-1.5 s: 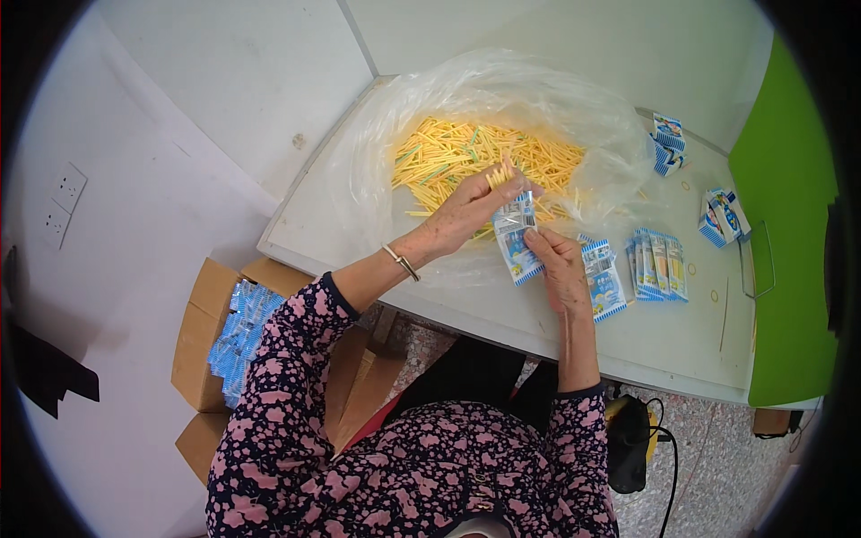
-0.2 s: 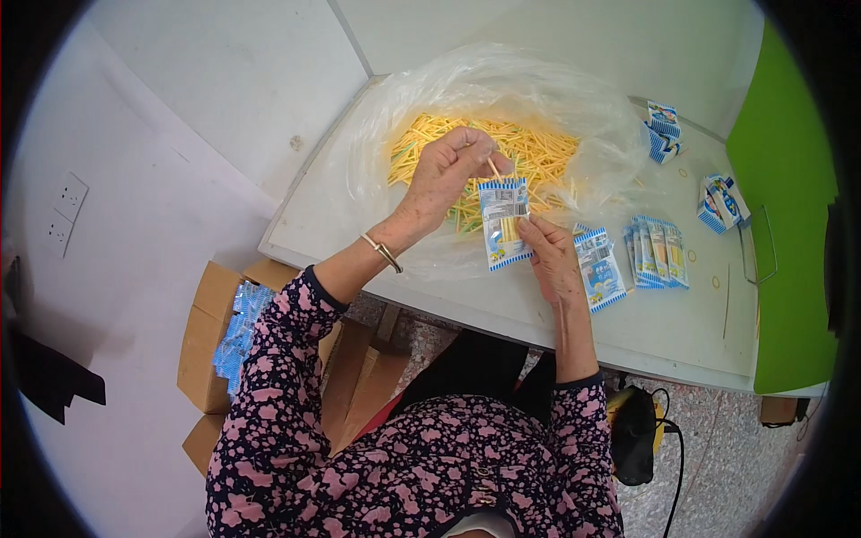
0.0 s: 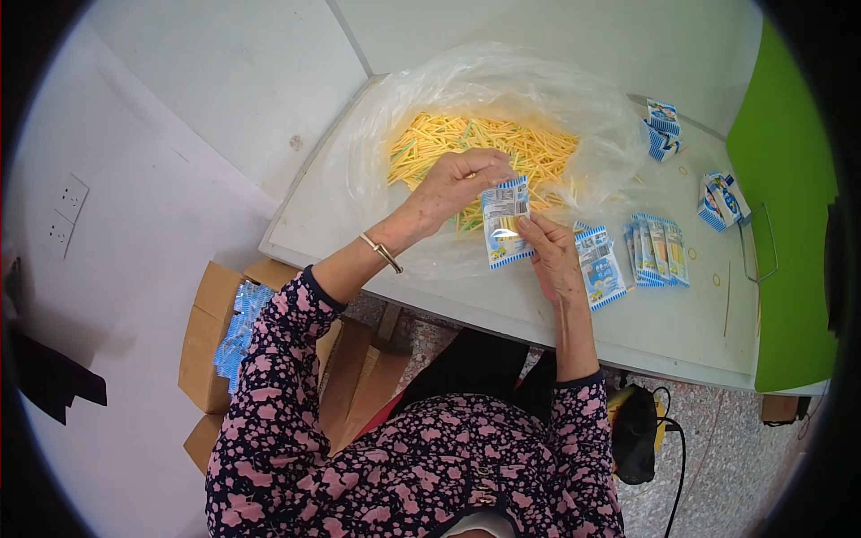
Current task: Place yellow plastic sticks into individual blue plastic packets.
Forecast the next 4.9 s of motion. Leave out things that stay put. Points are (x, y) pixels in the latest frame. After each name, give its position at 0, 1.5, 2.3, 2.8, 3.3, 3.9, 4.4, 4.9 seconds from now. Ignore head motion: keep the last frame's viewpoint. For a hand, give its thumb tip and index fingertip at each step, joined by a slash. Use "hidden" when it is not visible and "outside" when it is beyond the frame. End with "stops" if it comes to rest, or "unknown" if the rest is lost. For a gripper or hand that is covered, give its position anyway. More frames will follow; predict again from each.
blue plastic packet: (506, 222) (658, 249) (663, 250) (674, 279) hidden hidden hidden hidden
stack of filled blue packets: (657, 250) (653, 251) (667, 253) (682, 284) (700, 263) (231, 401) (275, 382) (278, 386)
left hand: (501, 162)/(511, 171) (648, 241)/(630, 222) (666, 253)/(657, 231) (670, 310)/(675, 245) (693, 303)/(685, 233) (242, 399)/(229, 387) (289, 381)/(250, 374) (298, 388)/(265, 362)
right hand: (522, 222)/(507, 214) (677, 248)/(679, 249) (687, 253)/(689, 250) (682, 286)/(690, 258) (719, 292)/(708, 267) (701, 283)/(707, 259) (714, 283)/(710, 265) (695, 274)/(696, 251)

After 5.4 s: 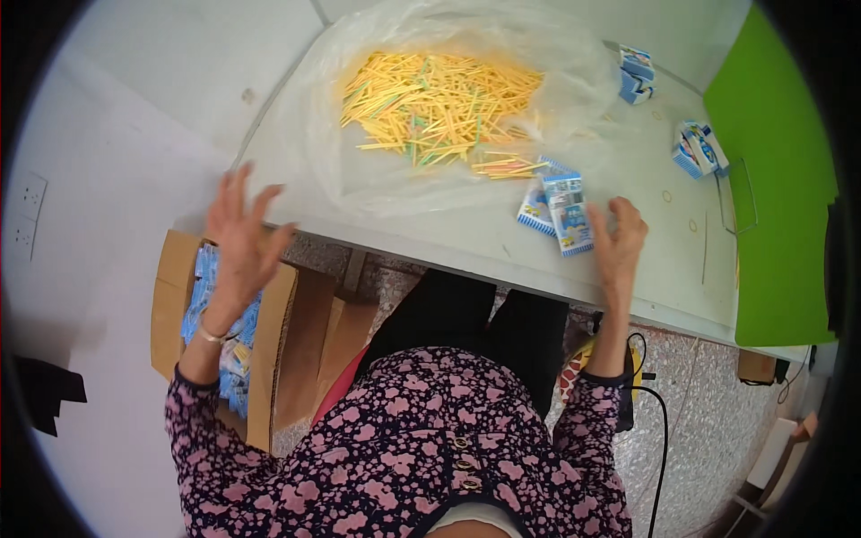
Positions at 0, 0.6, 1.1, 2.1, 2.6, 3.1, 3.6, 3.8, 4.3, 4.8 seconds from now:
blue plastic packet: (570, 213) (582, 216) (565, 188) (464, 222) (459, 215) (455, 214) (470, 197) (503, 135) (523, 104) (519, 99)
bunch of yellow plastic sticks: hidden hidden hidden hidden hidden hidden (386, 69) (404, 66) (479, 100) (477, 97)
left hand: (282, 229)/(276, 191) (556, 191)/(556, 151) (557, 182)/(554, 164) (462, 197)/(461, 190) (378, 109)/(378, 95) (386, 102)/(385, 89) (384, 86)/(382, 87) (411, 64)/(419, 77) (492, 91)/(495, 85) (487, 91)/(495, 93)
right hand: (592, 213)/(610, 203) (585, 202)/(593, 194) (561, 198)/(562, 192) (478, 214)/(481, 221) (473, 218)/(482, 226) (470, 217)/(486, 227) (477, 204)/(489, 224) (503, 157)/(489, 143) (521, 104)/(506, 92) (517, 104)/(501, 89)

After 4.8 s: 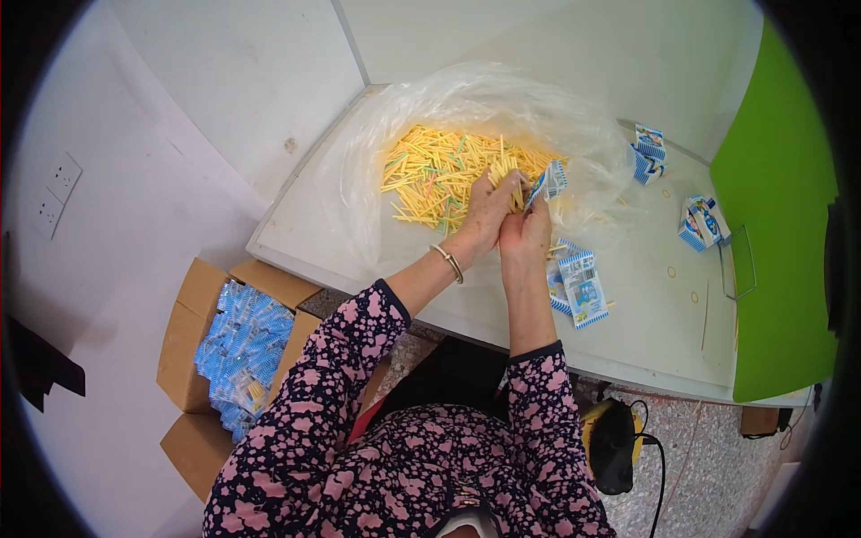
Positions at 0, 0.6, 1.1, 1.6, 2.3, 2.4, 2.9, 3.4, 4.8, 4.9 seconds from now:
blue plastic packet: (545, 186) (525, 184) (514, 217) (517, 227) (516, 219) (515, 219) (524, 220) (536, 232) (622, 254) (622, 254)
bunch of yellow plastic sticks: (509, 182) (463, 143) (492, 145) (500, 166) (508, 193) (508, 189) (523, 225) (535, 239) (624, 258) (624, 258)
blue plastic packet: (583, 288) (583, 288) (583, 288) (583, 288) (583, 288) (583, 288) (583, 288) (583, 288) (558, 261) (544, 261)
left hand: (518, 177)/(525, 179) (466, 124)/(474, 131) (493, 119)/(504, 130) (506, 140)/(519, 154) (480, 129)/(495, 138) (493, 144)/(504, 149) (529, 200)/(540, 175) (539, 221)/(552, 184) (552, 250)/(550, 241) (541, 244)/(540, 237)
right hand: (542, 189)/(529, 174) (529, 192)/(522, 189) (524, 226)/(515, 232) (527, 233)/(517, 242) (525, 226)/(517, 237) (526, 224)/(519, 236) (527, 227)/(519, 222) (536, 237)/(529, 239) (562, 260)/(563, 263) (552, 256)/(552, 260)

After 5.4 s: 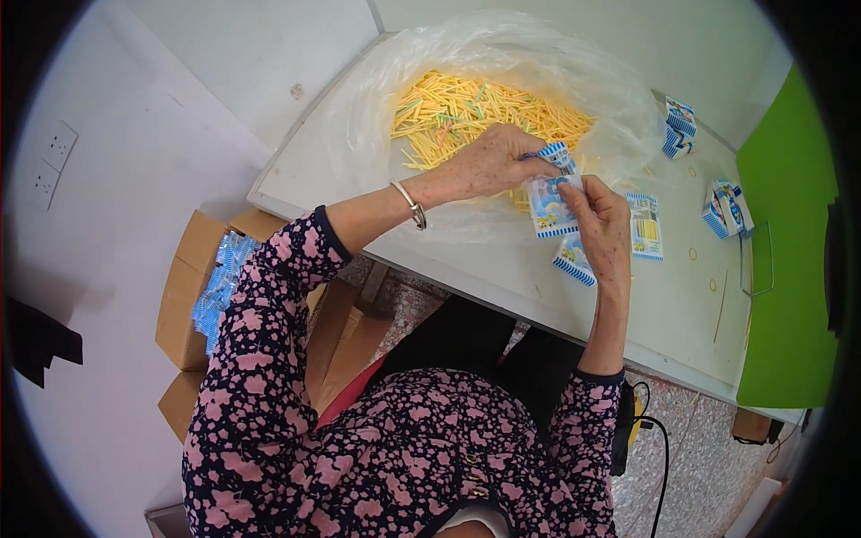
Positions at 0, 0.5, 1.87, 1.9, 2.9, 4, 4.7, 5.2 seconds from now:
blue plastic packet: (553, 192) (487, 230) (506, 207) (509, 204) (531, 211) (522, 176) (542, 167) (560, 184)
bunch of yellow plastic sticks: hidden hidden (443, 103) (448, 101) (509, 110) (512, 133) (542, 177) (560, 194)
left hand: (550, 174)/(540, 171) (420, 153)/(441, 137) (456, 105)/(453, 111) (461, 101)/(461, 110) (525, 105)/(536, 126) (525, 145)/(530, 123) (549, 153)/(560, 127) (577, 178)/(586, 150)
right hand: (563, 187)/(562, 194) (503, 229)/(509, 233) (514, 210)/(506, 212) (520, 206)/(511, 208) (541, 208)/(536, 219) (534, 179)/(523, 181) (548, 179)/(537, 172) (555, 201)/(547, 195)

